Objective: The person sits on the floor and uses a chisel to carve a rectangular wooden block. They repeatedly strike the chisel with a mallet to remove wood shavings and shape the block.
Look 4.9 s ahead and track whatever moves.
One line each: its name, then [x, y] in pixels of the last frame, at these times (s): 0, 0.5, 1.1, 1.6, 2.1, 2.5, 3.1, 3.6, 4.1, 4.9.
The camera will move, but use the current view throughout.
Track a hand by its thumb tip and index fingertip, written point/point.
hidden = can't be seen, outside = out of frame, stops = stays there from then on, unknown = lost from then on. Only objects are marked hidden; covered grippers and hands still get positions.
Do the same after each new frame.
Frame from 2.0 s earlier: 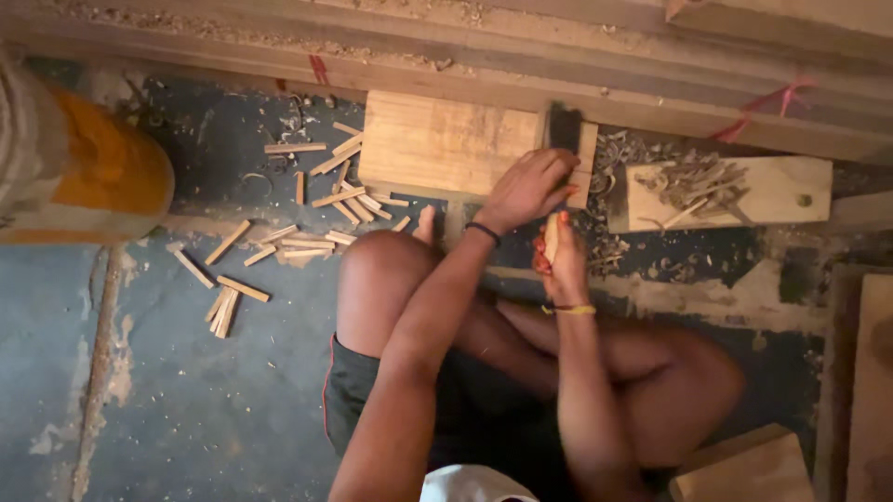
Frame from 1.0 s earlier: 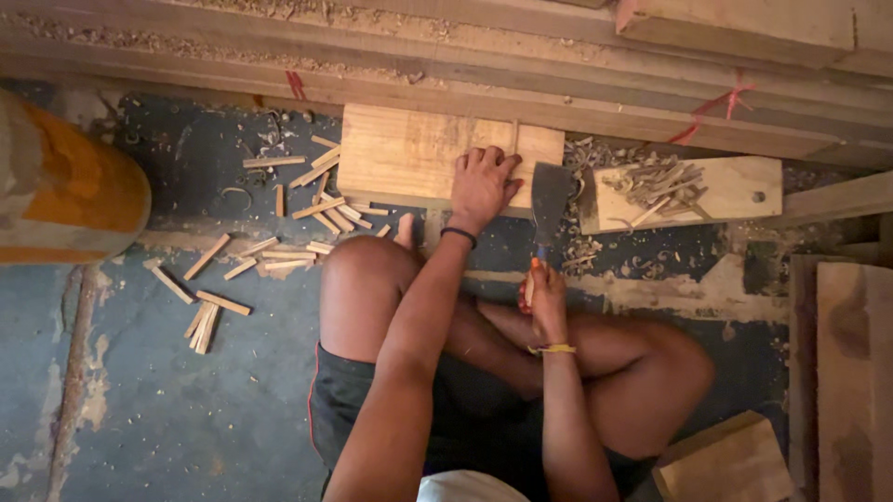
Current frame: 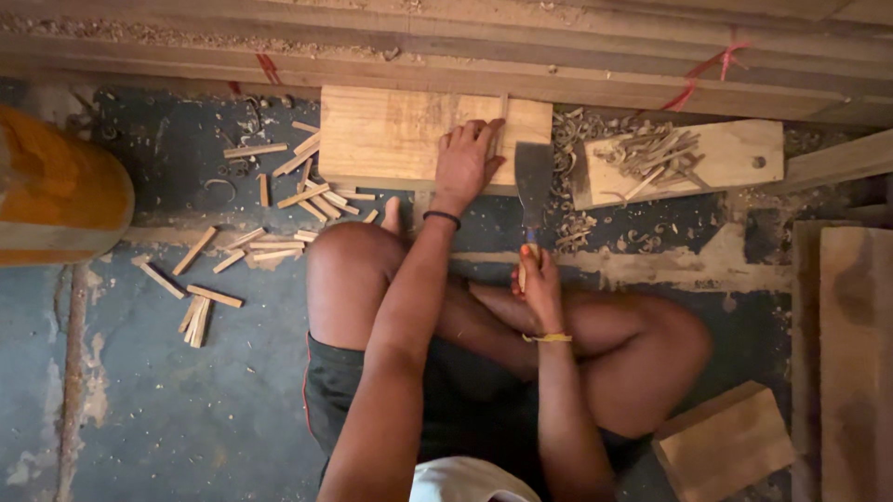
wide-blade chisel with wooden handle: [530, 220] [532, 235] [527, 233] [524, 230] [511, 220] [506, 192] [509, 150] [566, 198] [565, 218] [560, 216]
left hand: [503, 163]/[501, 119] [568, 222]/[573, 179] [571, 226]/[544, 222] [566, 216]/[543, 215] [554, 206]/[538, 205] [547, 181]/[542, 180] [556, 147]/[551, 147] [597, 198]/[588, 189] [521, 163]/[511, 127] [504, 157]/[493, 143]
right hand: [526, 247]/[523, 259] [540, 264]/[526, 277] [538, 262]/[523, 276] [534, 259]/[521, 273] [512, 253]/[502, 267] [507, 225]/[499, 247] [516, 178]/[504, 202] [575, 230]/[557, 249] [561, 246]/[554, 262] [552, 247]/[548, 264]

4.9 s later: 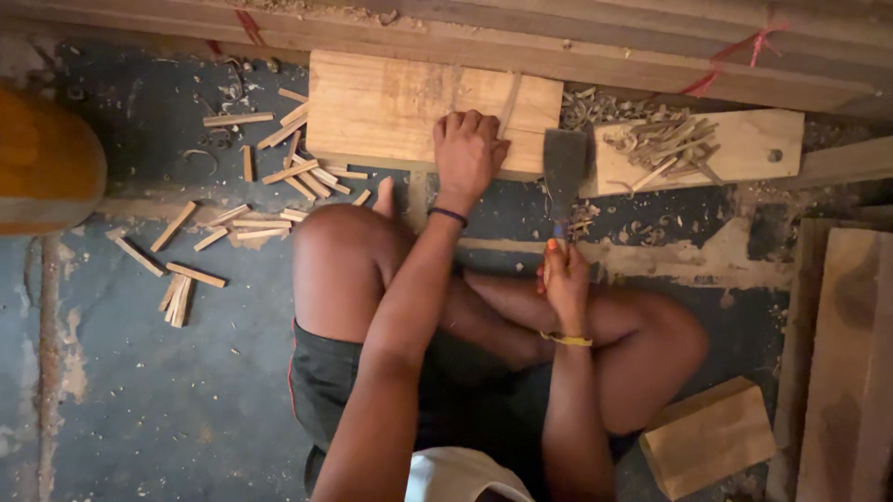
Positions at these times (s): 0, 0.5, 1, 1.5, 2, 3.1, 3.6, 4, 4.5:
wide-blade chisel with wooden handle: [562, 209] [561, 209] [551, 213] [537, 222] [534, 222] [513, 212] [512, 188] [525, 148] [523, 145]
left hand: [507, 144]/[496, 127] [504, 140]/[494, 131] [572, 185]/[563, 135] [584, 224]/[577, 218] [583, 219]/[559, 219] [561, 193]/[561, 192] [560, 170]/[556, 170] [569, 125]/[556, 130] [569, 129]/[565, 126]
right hand: [552, 242]/[546, 259] [551, 242]/[546, 258] [559, 249]/[543, 259] [551, 257]/[537, 273] [549, 257]/[535, 273] [512, 247]/[500, 265] [510, 226]/[501, 239] [521, 184]/[510, 205] [525, 176]/[514, 193]

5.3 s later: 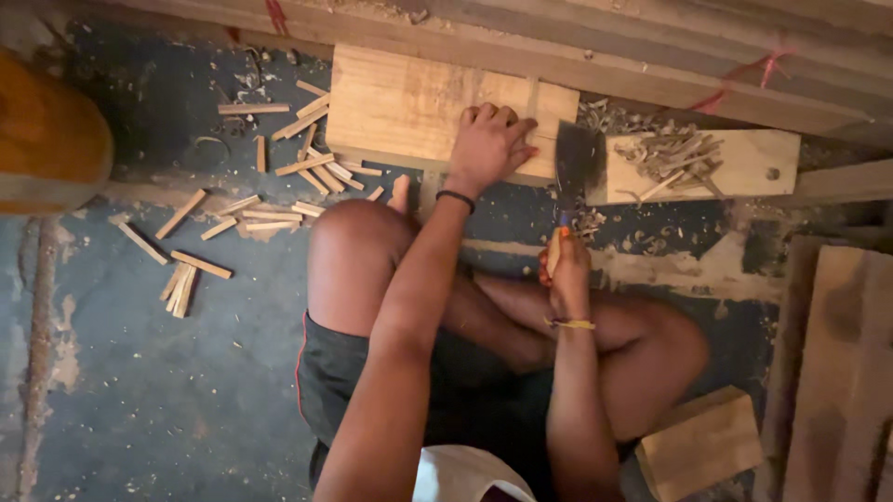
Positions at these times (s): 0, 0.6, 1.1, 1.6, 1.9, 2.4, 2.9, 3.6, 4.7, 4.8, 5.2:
wide-blade chisel with wooden handle: [568, 199] [560, 211] [563, 215] [556, 219] [548, 219] [536, 209] [534, 184] [540, 145] [580, 197] [573, 194] [543, 195]
left hand: [535, 150]/[534, 121] [538, 152]/[539, 125] [540, 154]/[540, 99] [611, 228]/[612, 199] [600, 224]/[585, 216] [588, 204]/[573, 198] [582, 174]/[581, 172] [591, 133]/[583, 129] [559, 143]/[546, 77] [575, 150]/[566, 83] [592, 203]/[589, 169]
right hand: [568, 228]/[554, 245] [544, 255]/[544, 258] [565, 248]/[551, 260] [563, 259]/[547, 274] [558, 258]/[542, 276] [539, 250]/[524, 262] [534, 221]/[521, 237] [540, 179]/[526, 198] [573, 228]/[560, 249] [565, 229]/[554, 248] [544, 229]/[531, 247]

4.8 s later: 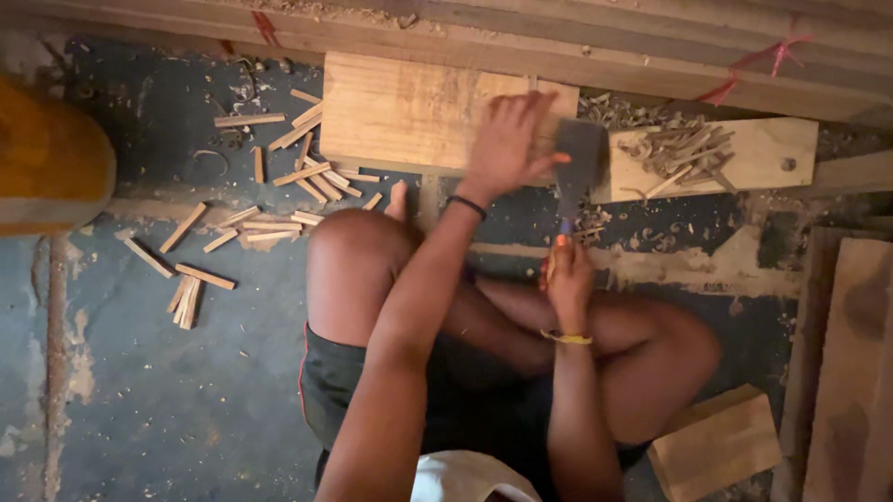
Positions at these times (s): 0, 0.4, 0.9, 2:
wide-blade chisel with wooden handle: [571, 202] [539, 205] [535, 193] [560, 174]
left hand: [568, 161]/[555, 93] [589, 212]/[585, 177] [586, 178]/[583, 166] [563, 167]/[573, 142]
right hand: [563, 238]/[553, 258] [542, 238]/[531, 257] [533, 227]/[525, 247] [562, 201]/[538, 216]

